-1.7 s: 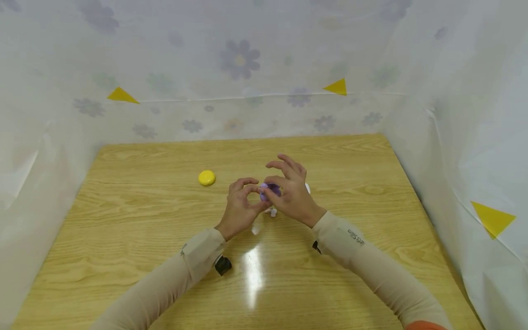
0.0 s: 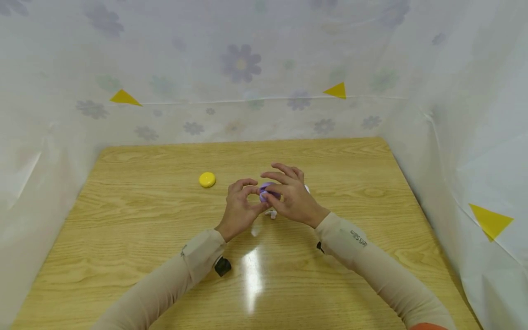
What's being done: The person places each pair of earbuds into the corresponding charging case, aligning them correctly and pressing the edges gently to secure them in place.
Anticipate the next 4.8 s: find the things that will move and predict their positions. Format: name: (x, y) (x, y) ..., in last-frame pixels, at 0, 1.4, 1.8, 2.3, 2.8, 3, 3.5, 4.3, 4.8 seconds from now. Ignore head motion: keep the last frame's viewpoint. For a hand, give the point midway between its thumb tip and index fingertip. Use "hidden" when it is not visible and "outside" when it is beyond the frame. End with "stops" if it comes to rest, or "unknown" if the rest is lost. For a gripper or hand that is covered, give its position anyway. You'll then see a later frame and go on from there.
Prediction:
right hand: (267, 195) (300, 175) (306, 179) (310, 190) (313, 203) (315, 207) (314, 209) (312, 211) (314, 207)

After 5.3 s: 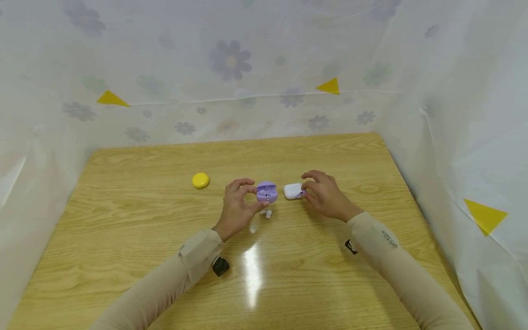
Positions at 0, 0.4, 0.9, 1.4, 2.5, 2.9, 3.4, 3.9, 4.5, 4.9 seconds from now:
purple earbud: (301, 193) (294, 186) (286, 183) (278, 185) (272, 192) stops
right hand: (304, 194) (296, 187) (289, 182) (281, 186) (273, 192) (274, 193) (274, 194) (273, 188) stops

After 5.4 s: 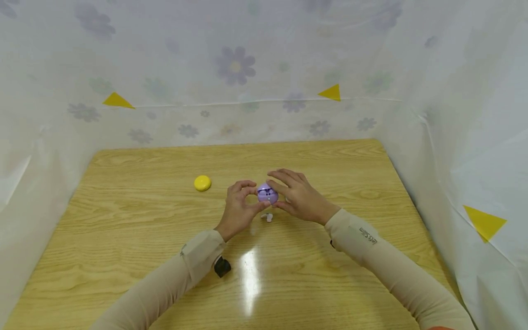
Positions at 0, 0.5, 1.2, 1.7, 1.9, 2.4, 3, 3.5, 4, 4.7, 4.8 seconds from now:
purple charging case: (267, 194) (267, 195) (266, 196) (257, 186) (253, 181) (247, 178) (242, 179) stops
left hand: (267, 201) (268, 200) (266, 200) (256, 189) (252, 183) (246, 179) (241, 180) (240, 181) (237, 179) (258, 197) (262, 203)
right hand: (272, 195) (272, 197) (271, 198) (276, 196) (280, 198) (283, 201) (284, 202) (284, 203) (287, 199) (289, 189) (290, 190)

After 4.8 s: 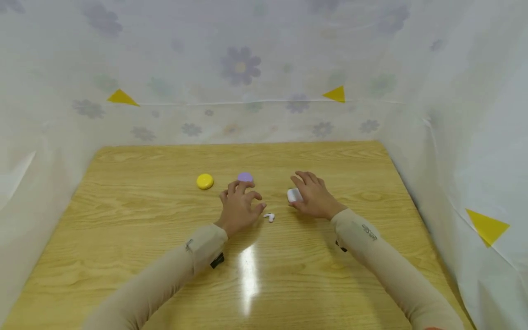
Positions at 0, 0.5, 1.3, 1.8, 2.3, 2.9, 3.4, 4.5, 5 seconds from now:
white charging case: (295, 195) (294, 196) (294, 196) (291, 193) (285, 194) (277, 198) (274, 199) (268, 200) (267, 197)
right hand: (293, 190) (296, 195) (294, 197) (292, 194) (287, 196) (279, 200) (277, 201) (276, 198) (276, 195)

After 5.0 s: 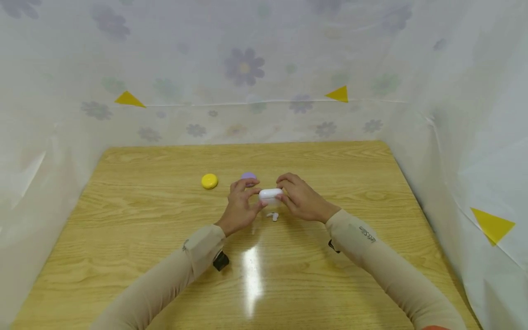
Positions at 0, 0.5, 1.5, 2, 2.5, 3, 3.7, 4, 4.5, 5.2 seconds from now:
white charging case: (271, 196) (268, 194) (259, 185) (263, 183) (264, 182) (263, 182) (261, 182) (261, 182) (263, 183) (265, 184)
white earbud: (274, 216) (274, 216) (274, 216) (274, 216) (274, 216) (271, 219) (270, 217) (272, 213) (275, 201) (276, 181)
left hand: (268, 199) (266, 197) (256, 192) (260, 188) (261, 186) (259, 186) (258, 187) (258, 187) (259, 188) (262, 189)
right hand: (280, 194) (276, 189) (282, 193) (284, 201) (276, 211) (274, 217) (275, 217) (276, 214) (281, 202) (283, 182)

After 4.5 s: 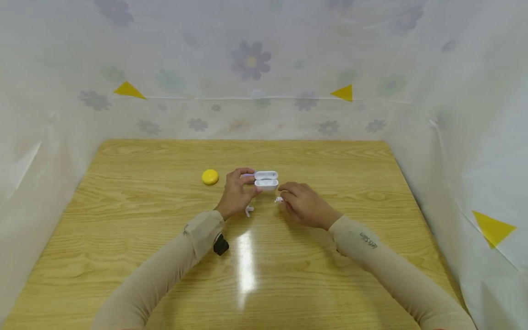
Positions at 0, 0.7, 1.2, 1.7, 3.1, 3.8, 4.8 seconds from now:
white earbud: (279, 200) (281, 180) (278, 181) (277, 183) hidden hidden (267, 182)
right hand: (285, 201) (288, 181) (285, 182) (284, 182) (279, 186) (274, 197) (255, 211)

